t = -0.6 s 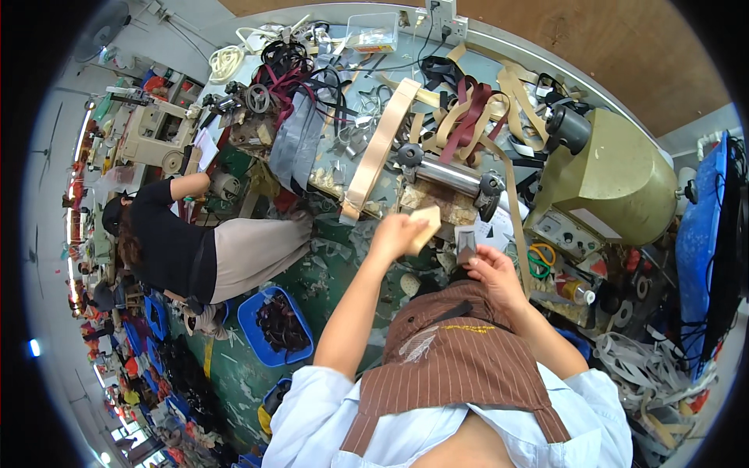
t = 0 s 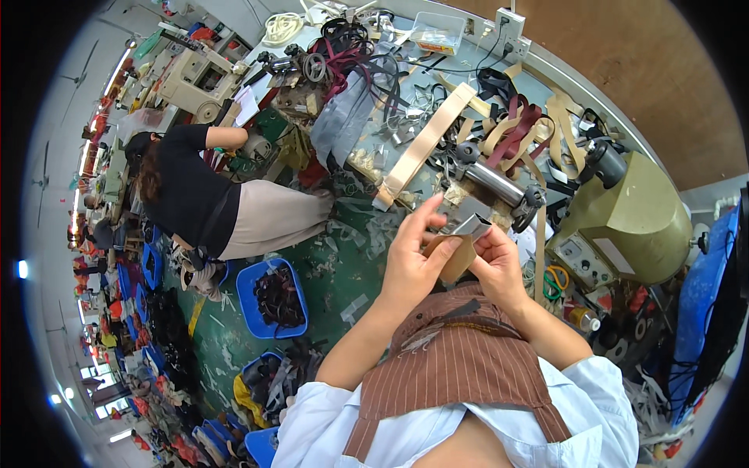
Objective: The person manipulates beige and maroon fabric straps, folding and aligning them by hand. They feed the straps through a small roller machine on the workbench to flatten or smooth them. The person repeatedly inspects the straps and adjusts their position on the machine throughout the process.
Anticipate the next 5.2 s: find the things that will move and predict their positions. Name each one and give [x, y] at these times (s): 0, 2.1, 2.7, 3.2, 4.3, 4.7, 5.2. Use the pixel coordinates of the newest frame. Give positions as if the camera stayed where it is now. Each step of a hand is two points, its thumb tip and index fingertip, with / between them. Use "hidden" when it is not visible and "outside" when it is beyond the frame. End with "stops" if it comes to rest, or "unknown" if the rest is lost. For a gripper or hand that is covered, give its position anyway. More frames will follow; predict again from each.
beige and maroon fabric strap: [454, 256] [436, 286] [464, 302] [460, 246] [448, 243] [461, 230] [464, 237]
small metal folding guide: [473, 226] [471, 265] [493, 249] [483, 231] [450, 218] [466, 216] [480, 202]
left hand: [454, 234]/[446, 215] [440, 286]/[426, 281] [467, 280]/[460, 289] [474, 256]/[446, 217] [451, 244]/[446, 238] [462, 237]/[458, 234] [474, 221]/[468, 219]
right hand: [464, 248]/[465, 234] [515, 227]/[518, 225] [510, 241]/[515, 235] [505, 222]/[512, 224] [450, 281]/[460, 231] [412, 299]/[401, 296] [426, 290]/[416, 293]

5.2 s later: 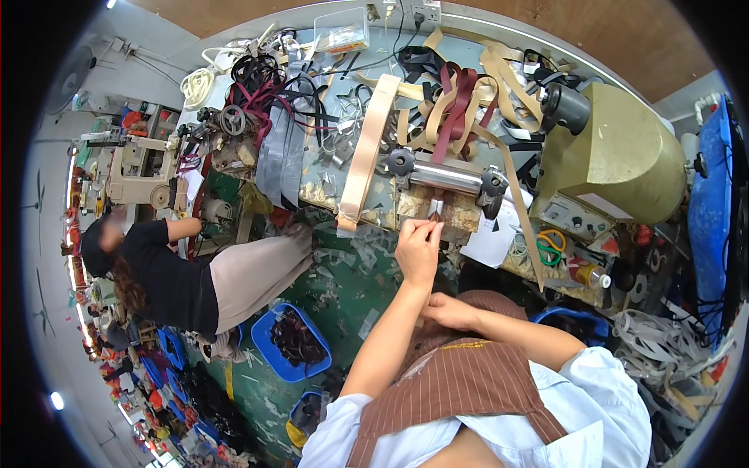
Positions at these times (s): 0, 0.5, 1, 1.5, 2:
beige and maroon fabric strap: [431, 252] [417, 282] [416, 299] [462, 98] [462, 98]
left hand: [440, 225]/[433, 225] [416, 343]/[424, 341] [410, 373]/[416, 373] [418, 325]/[426, 330] [374, 278]/[372, 270]
right hand: [415, 310]/[407, 314] [419, 246]/[411, 251] [418, 232]/[423, 235] [417, 235]/[419, 239] [506, 140]/[500, 133]

